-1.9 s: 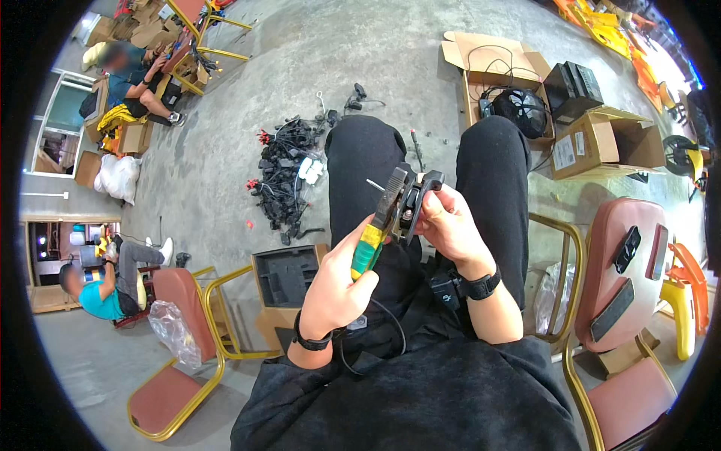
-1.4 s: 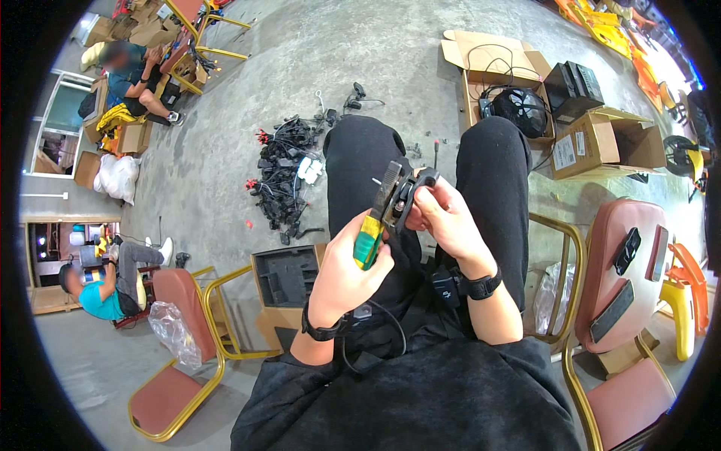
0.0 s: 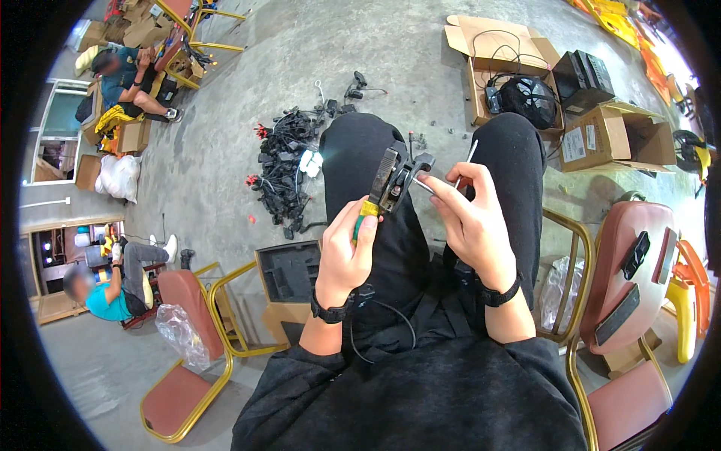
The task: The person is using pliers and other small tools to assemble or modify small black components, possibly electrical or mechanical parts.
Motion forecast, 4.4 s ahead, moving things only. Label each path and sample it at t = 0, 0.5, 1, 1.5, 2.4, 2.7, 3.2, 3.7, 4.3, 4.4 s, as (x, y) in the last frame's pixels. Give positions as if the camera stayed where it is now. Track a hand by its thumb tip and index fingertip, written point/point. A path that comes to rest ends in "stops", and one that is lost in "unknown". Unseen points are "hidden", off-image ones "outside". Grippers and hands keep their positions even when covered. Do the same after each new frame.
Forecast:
silver L-shaped hex key: (456, 184) (436, 226) (456, 177) (434, 224) (432, 227) (440, 192) (445, 193) (446, 193) (457, 176) (456, 176)
right hand: (434, 204)/(425, 177) (438, 195)/(414, 203) (434, 198)/(422, 177) (436, 191)/(411, 192) (437, 188)/(412, 203) (428, 196)/(419, 188) (428, 193)/(418, 183) (426, 196)/(422, 181) (431, 196)/(424, 175) (434, 195)/(426, 174)

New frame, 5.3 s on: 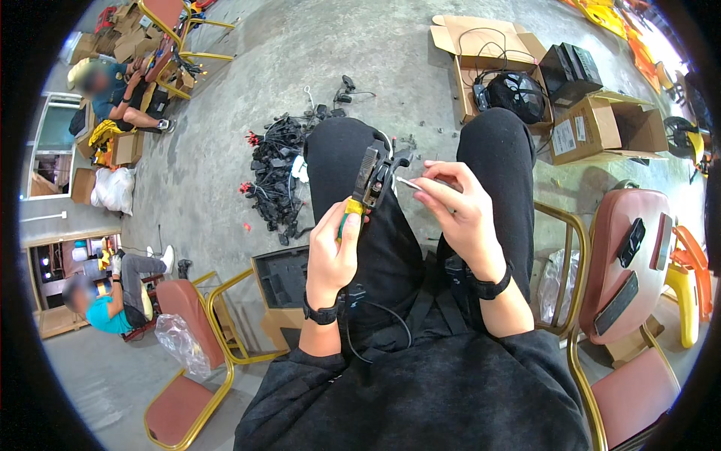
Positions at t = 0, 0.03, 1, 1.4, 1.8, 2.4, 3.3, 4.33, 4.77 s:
silver L-shaped hex key: (428, 189) (434, 183) (444, 172) (445, 173) (432, 192) (432, 191) (436, 182) (436, 181) (442, 172)

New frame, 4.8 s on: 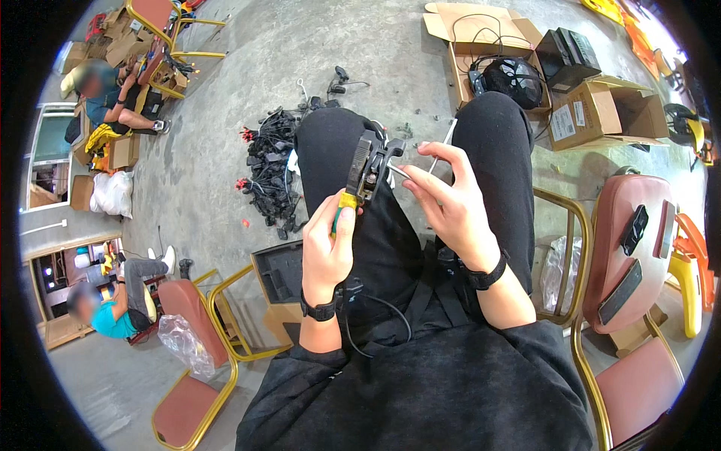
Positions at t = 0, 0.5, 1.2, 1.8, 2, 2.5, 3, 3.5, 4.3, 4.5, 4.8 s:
green and yellow pliers: (347, 201) (354, 202) (356, 201) (355, 203) (357, 206) (361, 204) (357, 204) (358, 206) (355, 208) stops
silver L-shaped hex key: (436, 160) (428, 200) (449, 160) (444, 161) (434, 169) (430, 206) (444, 163) (442, 166) (437, 174) (440, 168) (430, 193)
black brake lever bracket: (379, 166) (387, 169) (387, 167) (386, 169) (389, 172) (394, 170) (389, 171) (391, 173) (386, 175) stops
left hand: (349, 207)/(352, 195) (351, 206)/(358, 202) (353, 207)/(358, 199) (355, 211)/(354, 194) (354, 212)/(354, 194) (364, 215)/(356, 197) (360, 214)/(353, 196) stops
right hand: (406, 188)/(406, 168) (422, 174)/(398, 193) (425, 184)/(408, 165) (421, 189)/(408, 171) (412, 194)/(404, 177) (427, 173)/(409, 193) (417, 191)/(407, 171) (417, 188)/(409, 171) (412, 193)/(404, 173) (416, 188)/(405, 169) (410, 191)/(399, 185)

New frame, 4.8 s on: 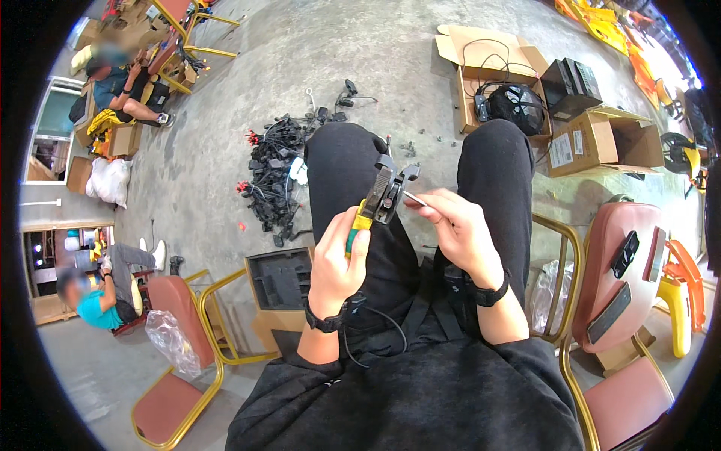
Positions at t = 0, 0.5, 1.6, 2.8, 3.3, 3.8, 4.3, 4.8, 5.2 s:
silver L-shaped hex key: (437, 211) (435, 206) (446, 188) (426, 234) (433, 205) (432, 211) (445, 189) (433, 207) (448, 188)
right hand: (418, 208)/(407, 202) (420, 206)/(410, 197) (419, 207)/(415, 189) (427, 196)/(405, 214) (417, 205)/(413, 192) (426, 199)/(410, 211) (417, 208)/(415, 191) (423, 201)/(410, 208) (419, 205)/(418, 187)

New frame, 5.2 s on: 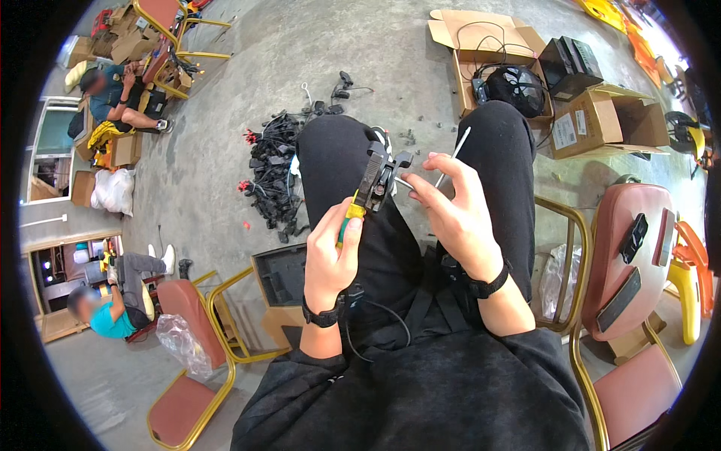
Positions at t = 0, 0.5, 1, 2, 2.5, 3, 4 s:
green and yellow pliers: (355, 211) (354, 211) (351, 212) (260, 150) (302, 111) (288, 98) (268, 213)
silver L-shaped hex key: (443, 175) (423, 209) (441, 175) (425, 195) (423, 204) (425, 213) (510, 219)
black brake lever bracket: (386, 176) (384, 177) (382, 178) (257, 107) (310, 93) hidden hidden
left hand: (352, 216)/(357, 202) (351, 215)/(356, 207) (352, 216)/(357, 208) (272, 152)/(276, 141) (306, 111)/(307, 113) (291, 99)/(292, 99) (259, 212)/(275, 189)
right hand: (414, 194)/(411, 176) (419, 184)/(401, 203) (417, 190)/(413, 175) (415, 200)/(414, 202) (398, 210)/(407, 206) (400, 222)/(408, 219) (504, 226)/(510, 220)

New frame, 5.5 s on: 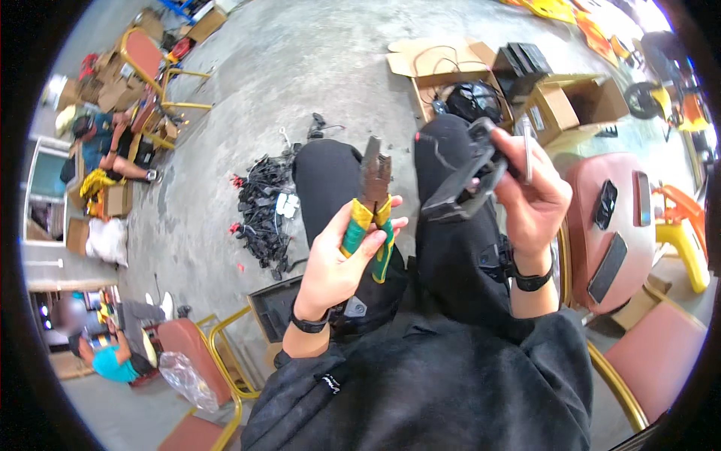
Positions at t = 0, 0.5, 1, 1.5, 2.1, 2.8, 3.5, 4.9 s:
green and yellow pliers: (371, 212) (366, 231) (363, 240) (364, 248) (352, 256) (351, 257) (335, 250) (327, 253)
silver L-shaped hex key: (528, 163) (435, 188) (421, 194) (419, 199) (413, 206) (420, 196) (411, 184) (370, 219)
black brake lever bracket with short wire: (467, 178) (398, 199) (390, 212) (387, 216) (379, 227) (377, 227) (360, 216) (348, 219)
left hand: (381, 234)/(384, 196) (373, 244)/(366, 218) (365, 258)/(359, 223) (364, 256)/(356, 224) (355, 265)/(346, 228) (354, 261)/(347, 231) (351, 250)/(344, 242) (339, 253)/(334, 240)
right hand: (475, 180)/(485, 137) (404, 205)/(403, 173) (396, 213)/(390, 186) (396, 216)/(388, 191) (387, 227)/(379, 197) (388, 231)/(391, 210) (399, 195)/(397, 208) (365, 215)/(365, 234)

